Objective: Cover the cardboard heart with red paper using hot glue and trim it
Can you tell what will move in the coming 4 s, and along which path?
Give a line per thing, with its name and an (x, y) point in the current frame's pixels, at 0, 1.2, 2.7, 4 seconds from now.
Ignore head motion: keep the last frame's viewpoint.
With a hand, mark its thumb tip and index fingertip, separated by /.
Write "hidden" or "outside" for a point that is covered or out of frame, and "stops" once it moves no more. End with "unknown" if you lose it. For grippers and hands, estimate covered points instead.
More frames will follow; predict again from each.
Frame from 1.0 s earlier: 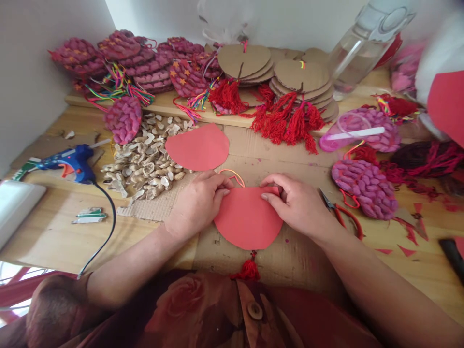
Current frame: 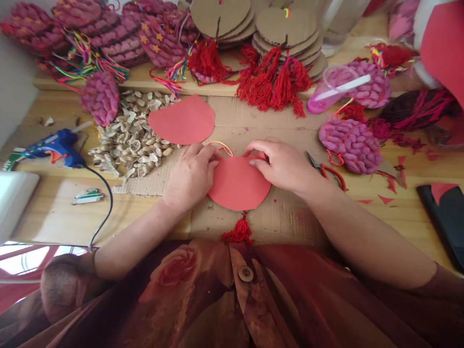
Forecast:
left hand: (213, 161)/(219, 159) (238, 195)/(243, 172) (233, 202)/(241, 181) (238, 200)/(236, 173)
right hand: (254, 162)/(244, 155) (260, 163)/(256, 149) (224, 208)/(231, 166) (236, 210)/(242, 174)

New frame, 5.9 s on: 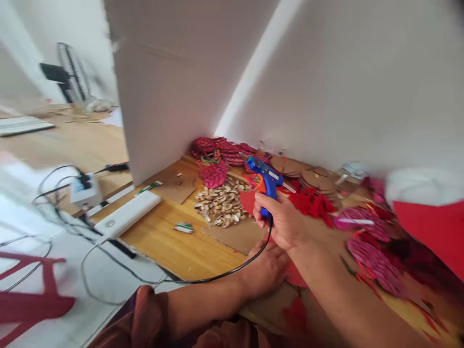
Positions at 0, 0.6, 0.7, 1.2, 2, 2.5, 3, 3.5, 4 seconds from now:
red paper heart cutout: (293, 271) (297, 259) (296, 260) (296, 260) (297, 259) (301, 259) (293, 257) (285, 254) (284, 255)
blue hot glue gun: (266, 177) outside outside (357, 256) (349, 251) (336, 239) (345, 244) (358, 246) (333, 253)
left hand: (289, 272)/(291, 258) (286, 264)/(289, 258) (285, 259)/(289, 259) (290, 260)/(291, 254) (289, 261)/(293, 253) (288, 261)/(292, 254) (277, 253)/(310, 246) (270, 249)/(283, 255) (270, 252)/(280, 256)
right hand: (255, 193)/(258, 197) outside outside (351, 258)/(342, 260) (343, 256)/(333, 255) (332, 249)/(325, 250) (350, 261)/(343, 264) (347, 259)/(346, 260) (332, 255)/(323, 266)

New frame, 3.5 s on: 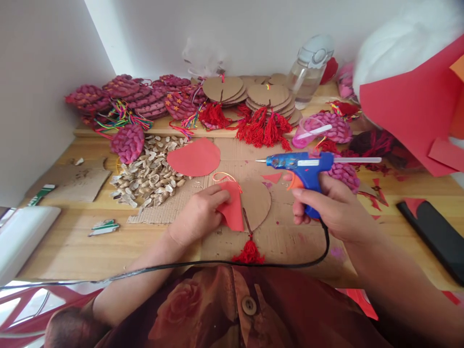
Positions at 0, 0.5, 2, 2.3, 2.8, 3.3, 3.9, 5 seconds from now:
blue hot glue gun: (302, 168) (278, 185) (265, 186) (266, 188) (263, 185) (264, 187) (266, 188) (265, 196)
right hand: (290, 188)/(291, 188) (274, 190)/(271, 201) (262, 196)/(280, 207) (263, 198)/(281, 210) (263, 196)/(277, 206) (264, 196)/(271, 202) (264, 198)/(281, 209) (264, 205)/(279, 215)

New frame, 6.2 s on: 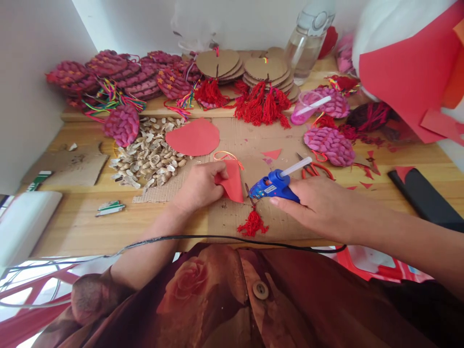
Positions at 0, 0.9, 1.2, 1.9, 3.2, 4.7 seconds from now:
red paper heart cutout: (233, 180) (233, 180) (232, 180) (231, 180) (231, 181) (249, 178)
blue hot glue gun: (273, 186) (272, 186) (274, 190) (271, 191) (275, 191) (303, 147)
left hand: (218, 184)/(225, 183) (217, 184)/(224, 182) (217, 184)/(225, 182) (217, 184)/(224, 183) (217, 184)/(223, 183) (241, 189)/(239, 155)
right hand: (274, 196)/(289, 206) (273, 197)/(285, 204) (275, 201)/(288, 208) (273, 203)/(286, 209) (276, 203)/(302, 215) (305, 142)/(288, 160)

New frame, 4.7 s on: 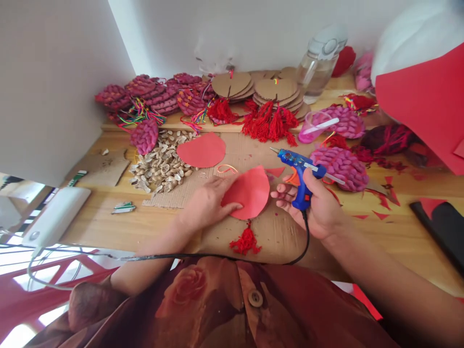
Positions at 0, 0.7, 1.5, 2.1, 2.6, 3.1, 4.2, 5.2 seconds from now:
blue hot glue gun: (302, 169) (280, 165) (279, 166) (280, 170) stops
left hand: (239, 204)/(239, 171) (242, 208)/(243, 185) (241, 208)/(246, 180) (239, 207)/(248, 178) (241, 208)/(246, 177) (240, 210)/(240, 183) (243, 198)/(238, 178) (231, 225)/(239, 214)
right hand: (302, 165)/(287, 181) (265, 174)/(267, 169) (264, 176)/(267, 172) (265, 178)/(269, 174) stops

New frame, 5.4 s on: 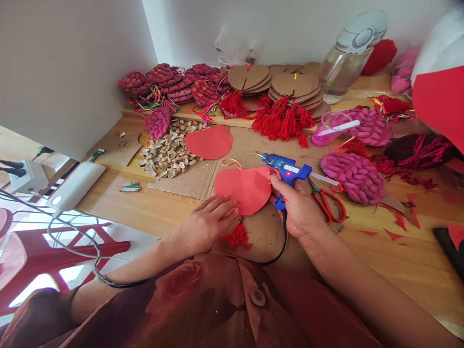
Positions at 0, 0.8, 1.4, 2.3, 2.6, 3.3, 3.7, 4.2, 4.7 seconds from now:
red paper heart cutout: (244, 190) (244, 191) (249, 190) (245, 192) (248, 194) (236, 190) stops
blue hot glue gun: (288, 170) (288, 173) (287, 171) (291, 175) (292, 167) (326, 156) (277, 177) (273, 178) (271, 177)
left hand: (226, 222)/(239, 214) (227, 221)/(239, 214) (233, 194)/(247, 180) unknown
right hand: (271, 177)/(274, 174) (272, 177)/(274, 175) (272, 176)/(275, 174) (271, 178)/(277, 177) (276, 170)/(274, 173) (313, 157)/(301, 170) (269, 183)/(269, 195) (265, 187)/(273, 203) (264, 187)/(275, 202)

